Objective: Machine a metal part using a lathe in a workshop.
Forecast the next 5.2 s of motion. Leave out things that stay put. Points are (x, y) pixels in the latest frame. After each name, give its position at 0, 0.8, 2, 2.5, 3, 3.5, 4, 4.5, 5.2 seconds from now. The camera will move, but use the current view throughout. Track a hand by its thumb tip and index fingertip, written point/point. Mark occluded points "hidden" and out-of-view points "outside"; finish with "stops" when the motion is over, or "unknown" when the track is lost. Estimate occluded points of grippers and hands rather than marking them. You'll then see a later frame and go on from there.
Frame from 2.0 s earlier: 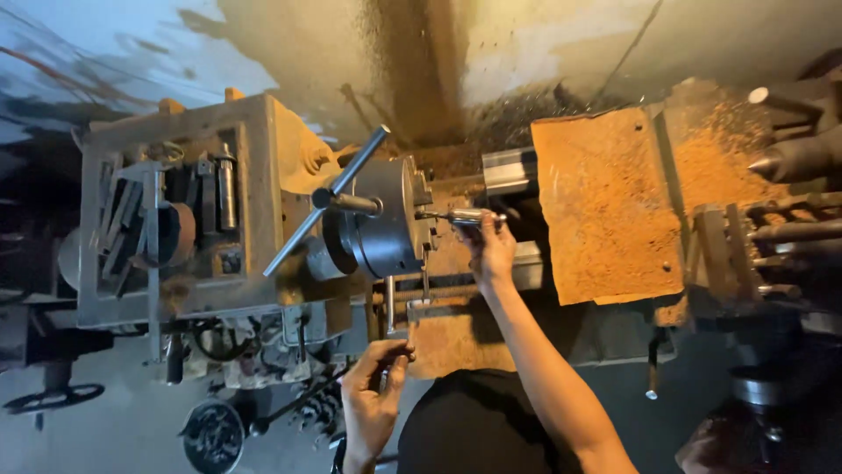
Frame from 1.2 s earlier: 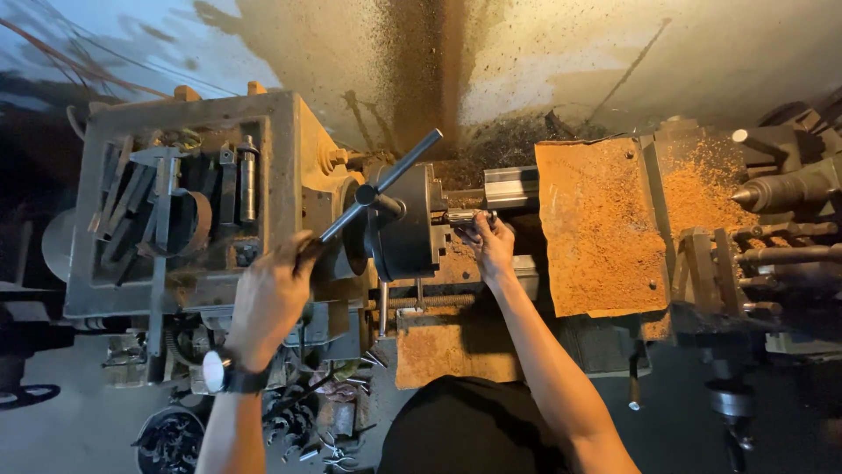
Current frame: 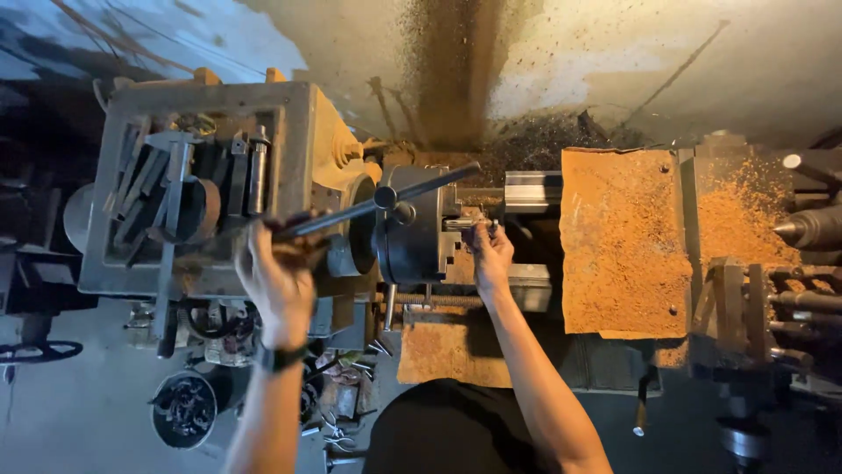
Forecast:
T-handle chuck key: (385, 198) (383, 195) (383, 190) (397, 176) (406, 206) (410, 194) (412, 193) (385, 188) (400, 176)
left hand: (259, 193)/(277, 192) (460, 320)/(461, 305) (309, 110)/(326, 113) (313, 102)/(330, 108) (370, 312)/(374, 308) (411, 313)/(421, 293) (363, 286)/(355, 265) (320, 96)/(340, 105) (334, 98)/(361, 116)
right hand: (481, 224)/(476, 226) (472, 224)/(469, 217) (520, 196)/(525, 189) (479, 170)/(482, 167) (473, 230)/(472, 220) (473, 227)/(469, 231) (475, 229)/(474, 231) (492, 223)/(496, 225) (394, 228)/(393, 193)

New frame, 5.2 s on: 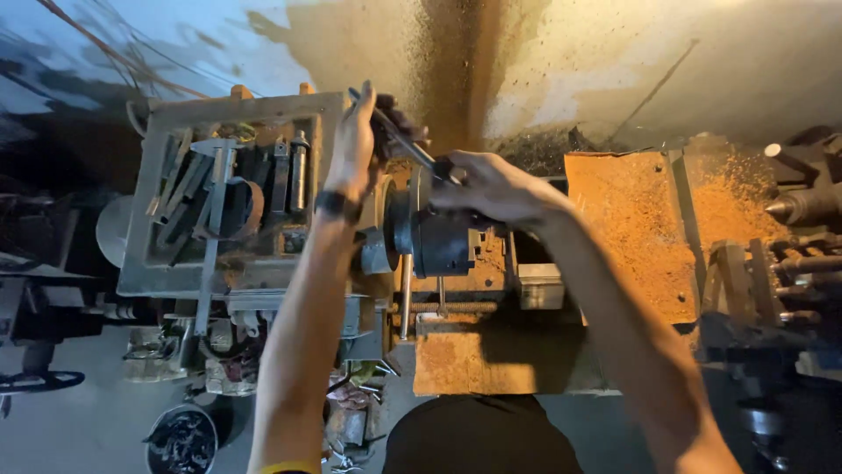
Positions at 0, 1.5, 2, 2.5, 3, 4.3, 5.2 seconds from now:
T-handle chuck key: (434, 165) (580, 304) (583, 302) (579, 301) (560, 247) (564, 274) (572, 299)
black lathe switch lever: hidden (326, 327) (341, 335) (341, 335) (341, 335) hidden (337, 329)
left hand: (376, 95)/(398, 111) (338, 345)/(325, 328) (467, 321)/(463, 296) (470, 316)/(466, 294) (462, 229)/(452, 206) (380, 311)/(355, 304) (348, 325)/(332, 330)
right hand: (440, 202)/(434, 175) (572, 311)/(568, 306) (575, 312)/(571, 305) (571, 314)/(567, 309) (553, 253)/(551, 257) (558, 273)/(555, 275) (562, 297)/(558, 299)

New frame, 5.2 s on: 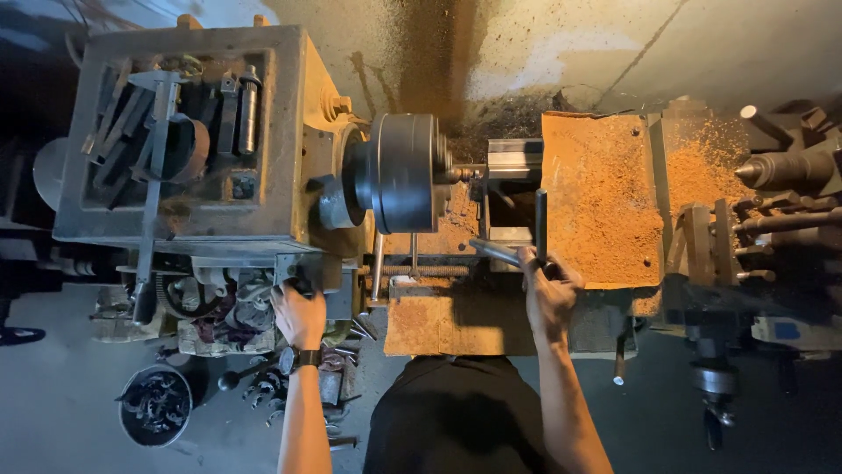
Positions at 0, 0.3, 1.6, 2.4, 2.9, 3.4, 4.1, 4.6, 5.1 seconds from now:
T-handle chuck key: (535, 253) (534, 252) (537, 251) (512, 182) (486, 152) (504, 188) (543, 237) (537, 242) (531, 246)
black lathe switch lever: (300, 283) (281, 281) (295, 282) stops
left hand: (313, 281)/(296, 286) (302, 296)/(289, 282) (456, 275)/(457, 261) (436, 176)/(413, 138) (435, 173)/(414, 136) (406, 201)/(392, 179) (307, 287)/(300, 296) (318, 286)/(300, 275) (428, 281)/(422, 254)
right hand: (525, 250)/(521, 253) (524, 252)/(520, 256) (528, 250)/(525, 254) (511, 191)/(515, 199) (486, 159)/(508, 163) (501, 195)/(506, 200) (535, 234)/(533, 238) (529, 240)/(527, 243) (524, 244)/(524, 259)

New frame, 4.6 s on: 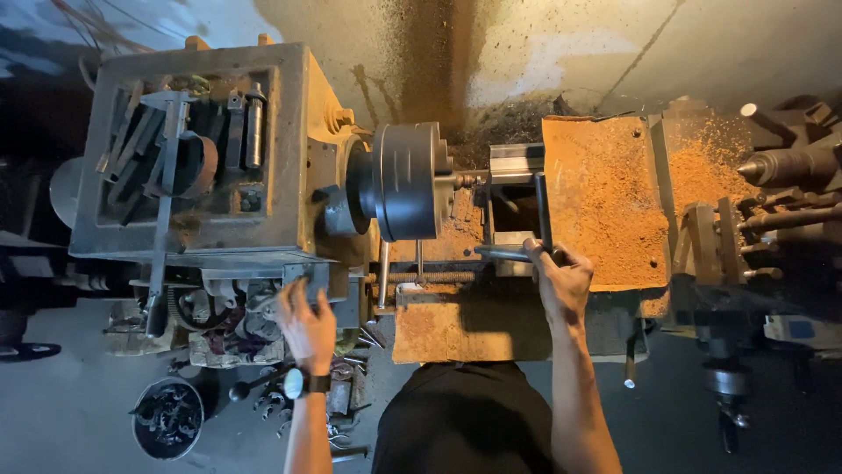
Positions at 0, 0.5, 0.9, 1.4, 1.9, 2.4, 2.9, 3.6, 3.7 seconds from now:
T-handle chuck key: (539, 245) (534, 249) (532, 243) (454, 133) (398, 68) (398, 133) (393, 138) hidden hidden
left hand: (324, 295)/(307, 284) (432, 286)/(426, 260) (429, 286)/(424, 265) (404, 299)/(403, 284) (359, 320)/(357, 305) (344, 155)/(352, 123) (384, 156)/(381, 111) (405, 285)/(401, 287) (409, 277)/(403, 280)
right hand: (531, 243)/(529, 246) (527, 247)/(527, 262) (528, 244)/(525, 247) (451, 150)/(431, 126) (378, 80)/(394, 53) (435, 144)/(473, 127) (431, 125)/(463, 114) (489, 281)/(483, 286) (489, 289)/(483, 292)

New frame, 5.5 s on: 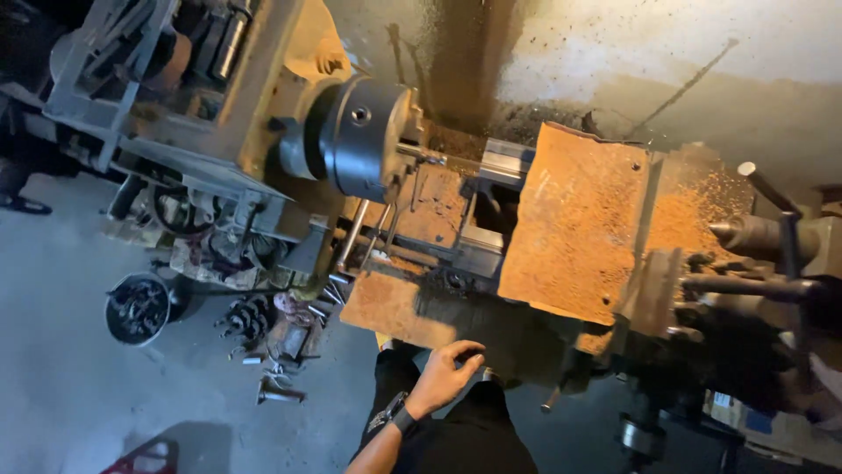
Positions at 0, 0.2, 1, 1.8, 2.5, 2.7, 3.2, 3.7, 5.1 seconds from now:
black lathe switch lever: (249, 225) (249, 225) hidden hidden (255, 230) (267, 230) (242, 222) stops
thick bored brass cylinder: hidden hidden (416, 328) (431, 300) (388, 314) (392, 316) (396, 318) (399, 319) (455, 305)
left hand: (481, 360)/(481, 349) (429, 345)/(433, 339) (348, 137)/(349, 113) (347, 143)/(348, 124) (264, 239)/(255, 248) (271, 235)/(262, 244) (266, 238)/(255, 219) (366, 262)/(371, 229) (335, 112)/(331, 110)

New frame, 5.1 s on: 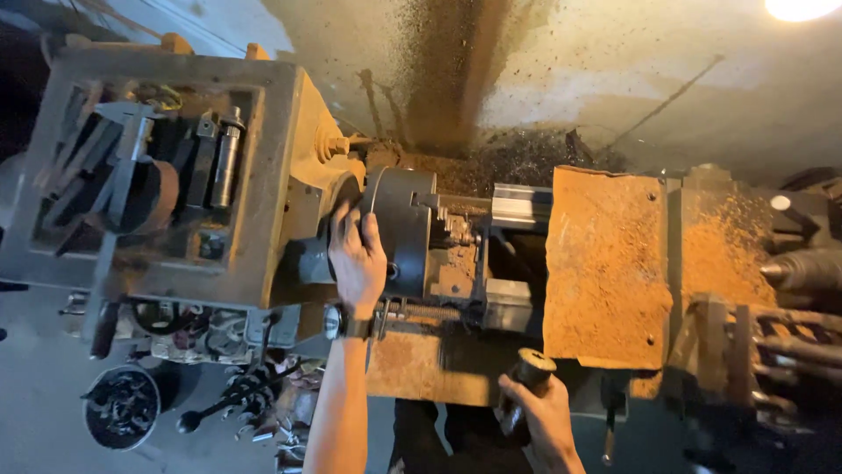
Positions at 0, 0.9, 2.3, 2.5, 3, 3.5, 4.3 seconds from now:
round lathe chuck: (399, 232) (423, 226) (397, 240) (397, 240) (397, 240) (397, 240) (395, 232)
thick bored brass cylinder: (524, 390) (454, 197) (454, 389) (450, 401) (464, 402) (471, 405) (494, 355)
left hand: (370, 214)/(362, 209) (365, 260)/(393, 246) (287, 349)/(269, 349) (282, 340)/(271, 352) (271, 352)/(259, 332) (361, 341)/(353, 315) (432, 233)/(420, 189)
right hand: (505, 380)/(512, 383) (404, 211)/(422, 201) (432, 381)/(441, 371) (428, 392)/(438, 387) (441, 390)/(453, 392) (450, 393)/(459, 393) (473, 343)/(484, 338)

